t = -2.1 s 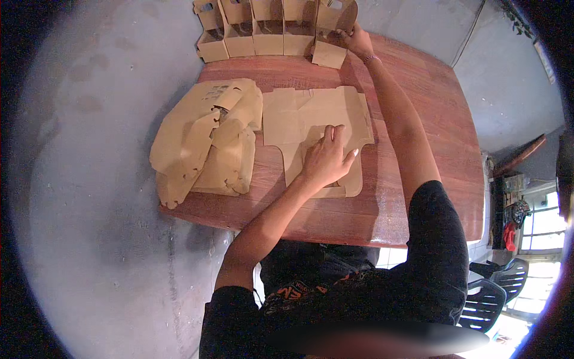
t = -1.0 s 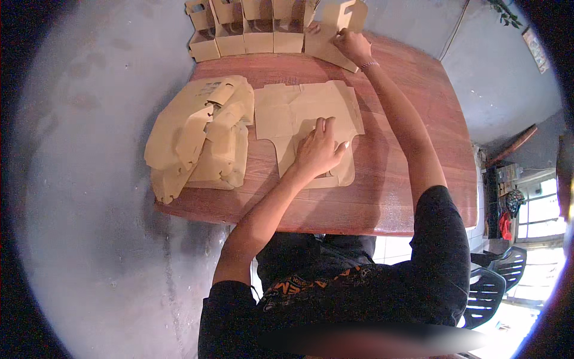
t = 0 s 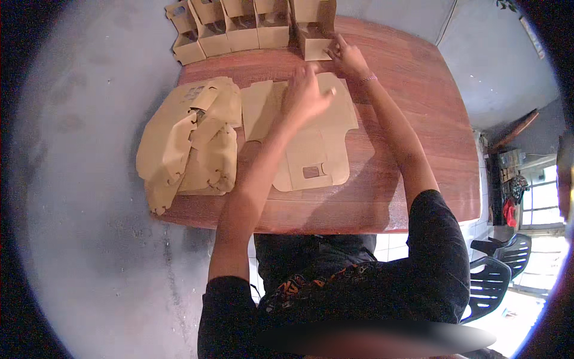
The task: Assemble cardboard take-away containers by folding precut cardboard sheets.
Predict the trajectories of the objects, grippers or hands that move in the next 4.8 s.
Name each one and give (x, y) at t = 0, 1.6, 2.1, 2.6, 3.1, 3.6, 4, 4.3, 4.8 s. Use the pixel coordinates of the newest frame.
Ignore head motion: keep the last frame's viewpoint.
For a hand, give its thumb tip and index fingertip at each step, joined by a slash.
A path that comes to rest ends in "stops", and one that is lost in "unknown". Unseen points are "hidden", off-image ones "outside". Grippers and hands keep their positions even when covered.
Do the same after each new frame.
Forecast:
assembled cardboard carrier: (315, 31) (297, 19) (317, 64) stops
precut cardboard carrier blank: (307, 127) (307, 127) (307, 127) (305, 125) (309, 124) (310, 116) (326, 116) (353, 121) (358, 118)
stack of flat cardboard blanks: (352, 103) (352, 103) (352, 103) (346, 110) (352, 106) (350, 98) (331, 128) (333, 160) (337, 162)
left hand: (331, 93)/(311, 68) (284, 42)/(269, 24) (319, 67)/(303, 43) (301, 121)/(274, 100) (306, 120)/(293, 101) (296, 109)/(287, 94) (298, 109)/(287, 94) (303, 113)/(294, 98) (312, 155)/(309, 124)
right hand: (325, 56)/(332, 33) (298, 45)/(307, 14) (341, 65)/(349, 42) (338, 128)/(349, 95) (325, 188)/(312, 166) (331, 164)/(317, 149) (342, 165)/(345, 153) (353, 162)/(358, 157) (358, 161)/(357, 156)

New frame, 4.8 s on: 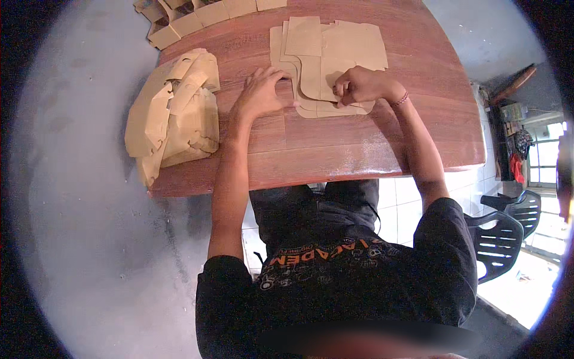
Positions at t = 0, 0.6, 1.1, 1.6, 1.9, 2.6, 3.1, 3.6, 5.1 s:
precut cardboard carrier blank: (334, 59) (345, 68) (344, 62) (347, 60) (352, 62) (348, 65) (349, 66) (344, 50) (339, 41)
stack of flat cardboard blanks: (318, 104) (317, 94) (296, 59) stops
pile of creased cardboard cutouts: (174, 112) (174, 112) (174, 112) (180, 116) (189, 120) (189, 131) (183, 133) (178, 136) (178, 136)
left hand: (296, 105)/(289, 76) (295, 98)/(291, 76) (189, 45)/(180, 49) (210, 57)/(201, 58) (221, 62)/(212, 66) (221, 69)/(210, 73) (218, 62)/(200, 65) (274, 8)/outside (293, 46)/(300, 45)
right hand: (343, 104)/(341, 99) (338, 123)/(343, 110) (341, 118)/(346, 105) (343, 120)/(349, 107) (347, 121)/(352, 108) (346, 120)/(354, 108) (341, 122)/(348, 110) (346, 87)/(357, 80) (358, 47)/(374, 22)

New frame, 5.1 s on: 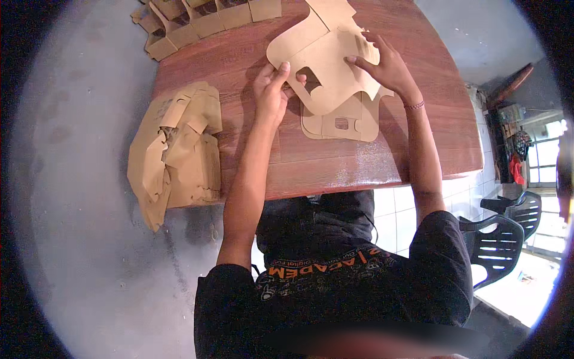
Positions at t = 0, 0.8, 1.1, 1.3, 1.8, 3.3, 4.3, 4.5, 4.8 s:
precut cardboard carrier blank: (330, 56) (327, 61) (327, 55) (351, 29) (278, 87) (283, 78) (313, 69) (317, 71) (311, 78)
left hand: (284, 62)/(291, 60) (249, 62)/(260, 58) (253, 59)/(252, 55) (274, 63)/(249, 52) (287, 81)/(269, 50) (229, 77)/(255, 52) (271, 83)/(273, 71) (284, 87)/(285, 74) (276, 91)/(278, 82)
right hand: (350, 60)/(366, 33) (370, 46)/(372, 37) (380, 48)/(380, 37) (387, 39)/(390, 30) (332, 95)/(331, 83) (325, 71)/(333, 75) (381, 48)/(370, 45) (387, 53)/(376, 49) (380, 57)/(380, 59)

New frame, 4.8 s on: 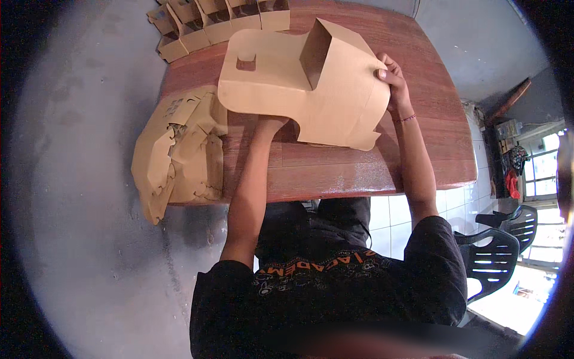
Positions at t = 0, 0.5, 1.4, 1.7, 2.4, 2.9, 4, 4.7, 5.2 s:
precut cardboard carrier blank: (316, 88) (331, 75) (320, 90) (316, 99) (316, 97) (328, 72) (324, 82) (334, 80) (326, 78)
left hand: (282, 98)/(284, 90) (286, 87)/(288, 67) (264, 74)/(267, 59) (260, 68)/(251, 55) (228, 69)/(247, 54) (240, 78)/(255, 50) (261, 73)/(272, 68) (269, 107)/(256, 48) (308, 103)/(275, 62)
right hand: (380, 70)/(380, 72) (393, 49)/(396, 54) (372, 65)/(381, 72) (364, 70)/(373, 74) (365, 69)/(373, 72) (387, 53)/(387, 58) (373, 107)/(364, 38) (373, 57)/(370, 44) (375, 58)/(357, 48)

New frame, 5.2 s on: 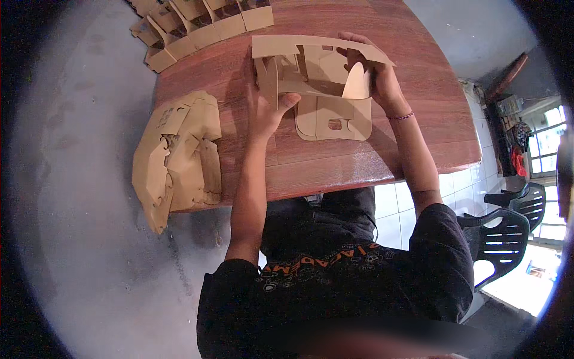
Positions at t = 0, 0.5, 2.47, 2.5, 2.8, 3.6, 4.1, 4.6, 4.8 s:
precut cardboard carrier blank: (314, 70) (313, 73) (337, 39) (335, 41) (295, 57) (314, 44) (319, 48) (304, 51) (305, 53)
left hand: (297, 99)/(261, 60) (276, 79)/(258, 59) (312, 91)/(272, 65) (318, 96)/(284, 65) (312, 91)/(300, 77) (297, 83)/(280, 73) (302, 87)/(298, 75) (278, 79)/(277, 64) (274, 77)/(284, 65)
right hand: (362, 45)/(344, 36) (379, 64)/(341, 35) (403, 44)/(391, 54) (401, 45)/(391, 55) (345, 69)/(334, 55) (323, 70)/(341, 38) (337, 56)/(347, 32) (323, 68)/(334, 37) (324, 68)/(335, 39)

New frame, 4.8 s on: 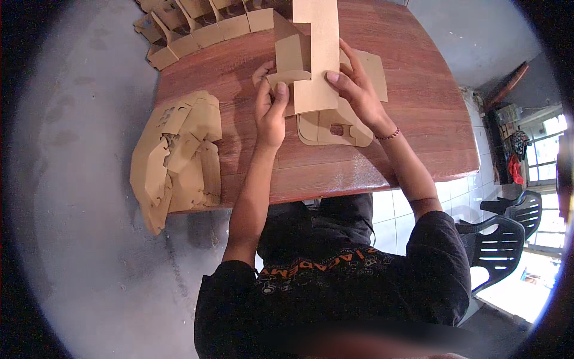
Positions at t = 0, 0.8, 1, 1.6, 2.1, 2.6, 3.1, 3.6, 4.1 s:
precut cardboard carrier blank: (309, 58) (293, 80) (290, 83) (300, 84) stops
left hand: (278, 82)/(288, 70) (258, 82)/(216, 61) (261, 83)/(227, 57) (278, 86)/(266, 69) (270, 86)/(259, 74) (267, 82)/(260, 76) (263, 84)/(256, 79) (269, 88)/(256, 83) (285, 88)/(271, 88)
right hand: (328, 74)/(339, 45) (315, 106)/(332, 47) (313, 114)/(320, 53) (298, 110)/(327, 57) (299, 111)/(320, 61) stops

